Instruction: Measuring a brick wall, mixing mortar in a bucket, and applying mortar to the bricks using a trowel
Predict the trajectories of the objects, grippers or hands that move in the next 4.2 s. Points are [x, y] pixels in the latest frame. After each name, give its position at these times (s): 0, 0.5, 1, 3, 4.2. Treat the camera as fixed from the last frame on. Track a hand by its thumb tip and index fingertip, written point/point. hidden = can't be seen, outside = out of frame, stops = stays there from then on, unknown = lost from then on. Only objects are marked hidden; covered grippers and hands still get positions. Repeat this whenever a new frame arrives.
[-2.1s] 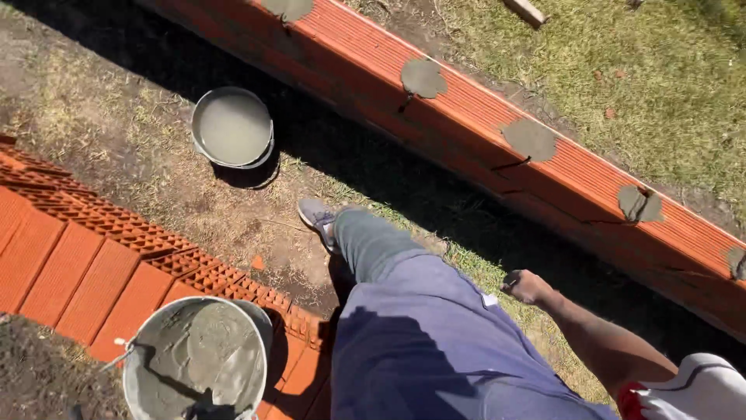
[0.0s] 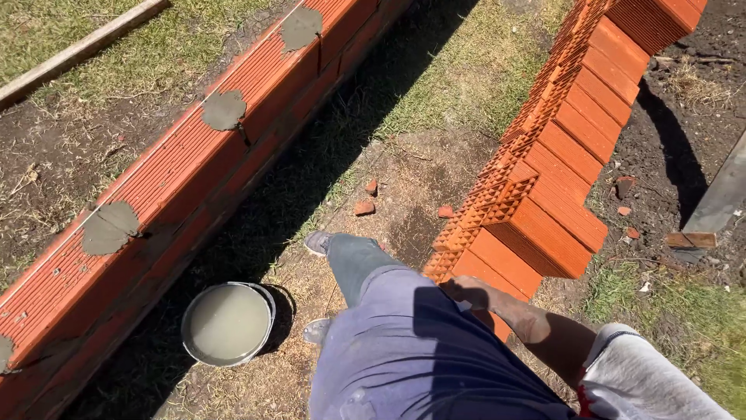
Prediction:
wooden-handled trowel: [509, 328] [509, 328] [509, 328] outside outside
right hand: [444, 305]/[446, 299] [421, 208]/[417, 205] [250, 242]/[251, 235] outside outside

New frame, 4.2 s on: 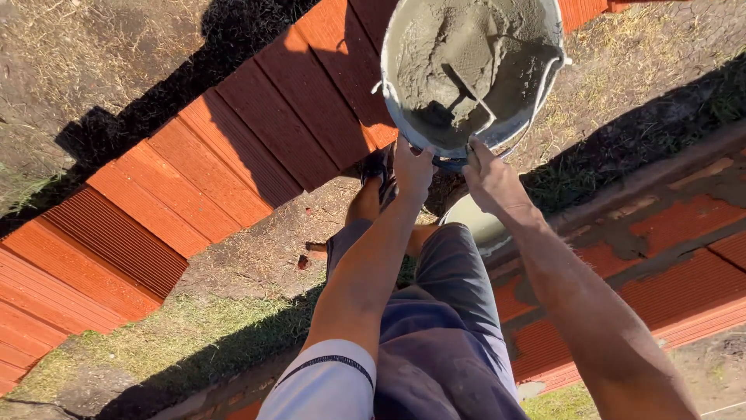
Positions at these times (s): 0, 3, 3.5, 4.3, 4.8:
bucket of thick mortar: [472, 70] [414, 79] stops
bucket of murky water: [478, 224] outside outside outside outside
wooden-handled trowel: [487, 117] [536, 111] stops
left hand: [427, 145]/[400, 126] [588, 165]/[578, 170] outside outside outside
right hand: [457, 163]/[462, 137] outside outside unknown

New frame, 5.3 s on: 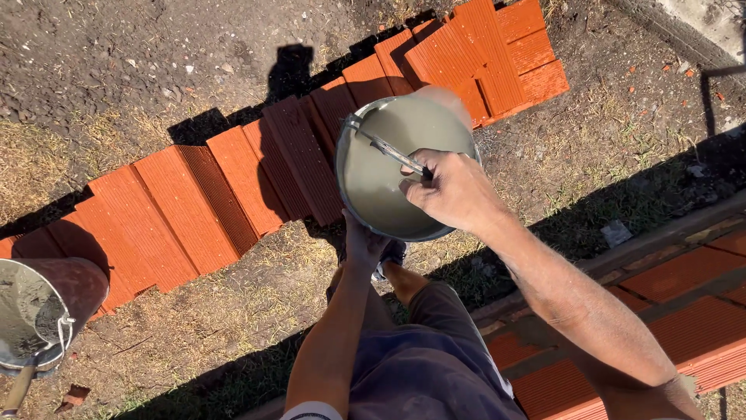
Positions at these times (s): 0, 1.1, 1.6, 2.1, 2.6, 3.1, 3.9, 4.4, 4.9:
bucket of murky water: [407, 168] [130, 323] [143, 377] [416, 348] [681, 290] outside outside outside outside
left hand: [344, 203]/[371, 203] [120, 313]/[161, 299] [101, 353]/[128, 318] [349, 352]/[362, 339] [574, 295]/[575, 283] [712, 203]/[703, 194] outside outside outside
right hand: [408, 186]/[407, 181] [32, 416]/[42, 414] outside outside [667, 367]/[652, 359] outside outside outside outside

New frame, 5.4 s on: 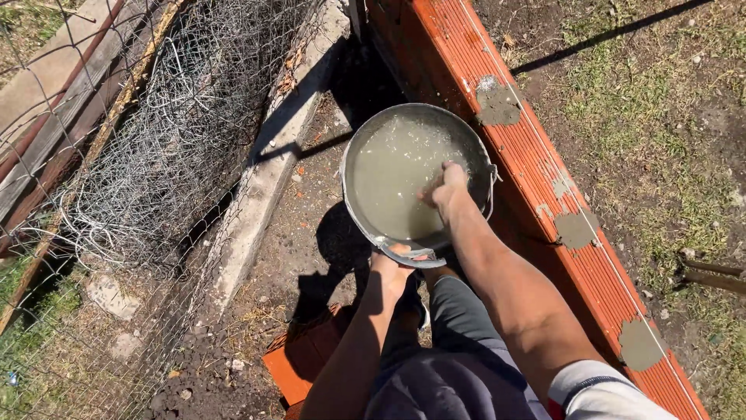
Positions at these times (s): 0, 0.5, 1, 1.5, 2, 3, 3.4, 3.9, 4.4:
bucket of murky water: [417, 182] [429, 221] [457, 262] [489, 303] [517, 353] outside outside outside outside
left hand: [410, 248]/[396, 241] [423, 286]/[408, 269] [446, 331]/[428, 309] [462, 371]/[451, 352] [489, 419]/[482, 413] outside outside outside outside
right hand: [443, 159]/[438, 162] [467, 196]/[460, 193] [522, 231]/[513, 221] [521, 294]/[518, 297] [574, 338]/[567, 333] outside outside outside outside

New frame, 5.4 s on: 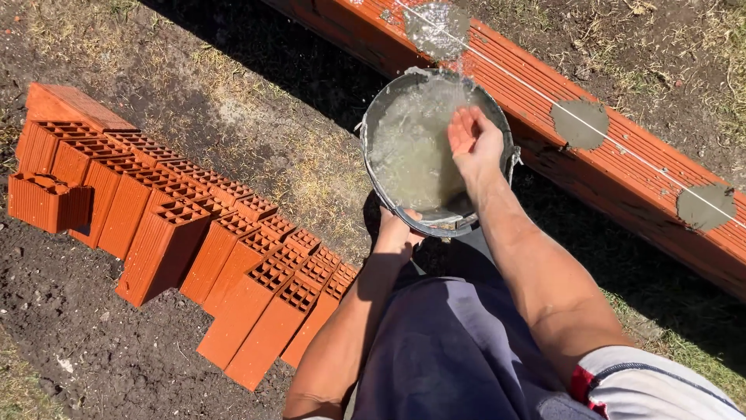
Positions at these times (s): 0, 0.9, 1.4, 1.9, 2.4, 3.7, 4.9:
bucket of thick mortar: hidden [379, 392] [379, 392] [379, 392] [379, 392] [379, 392] outside
bucket of murky water: [436, 149] [554, 217] [470, 344] outside outside outside outside
wooden-handled trowel: hidden [405, 370] [405, 370] [405, 370] [405, 370] [383, 375] [340, 150]
left hand: [421, 209]/[401, 193] [576, 287]/[546, 265] [547, 369]/[517, 368] outside outside outside outside
right hand: [470, 113]/[468, 112] [557, 206]/[551, 206] [452, 391]/[459, 391] outside [455, 413]/[444, 405] [401, 384]/[392, 370] [350, 161]/[358, 154]

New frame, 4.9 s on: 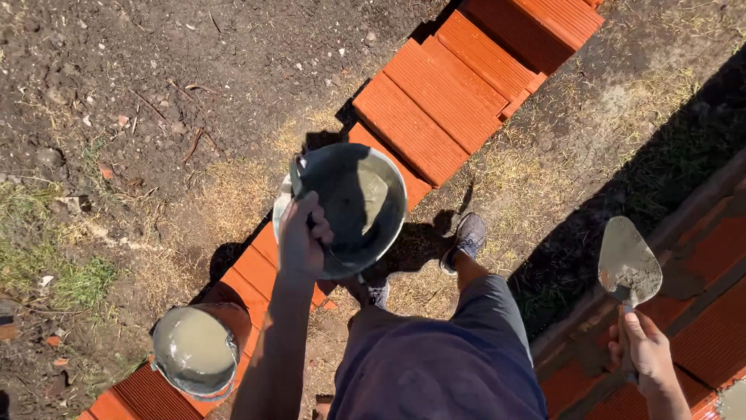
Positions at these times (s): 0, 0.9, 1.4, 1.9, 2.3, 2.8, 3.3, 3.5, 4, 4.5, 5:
bucket of thick mortar: [340, 210] [454, 99] [465, 96] [467, 103] [464, 96] [464, 90] [467, 95] [465, 96] [467, 98] stops
wooden-handled trowel: [627, 292] [463, 37] [490, 59] [476, 118] [484, 49] [457, 140] [486, 77] [459, 79] [472, 76] [484, 85] [477, 116]
left hand: [315, 197]/[311, 204] [376, 95]/[365, 100] [380, 96]/[377, 102] stops
right hand: [630, 312]/[623, 311] [505, 54]/[514, 58] [517, 101]/[526, 94] [511, 148]/[494, 133] [507, 80]/[510, 72] [459, 148]/[465, 152] [520, 97]/[524, 95] [491, 113]/[484, 109] [488, 97]/[496, 99] [535, 95]/[525, 105] [532, 122]/[525, 123]

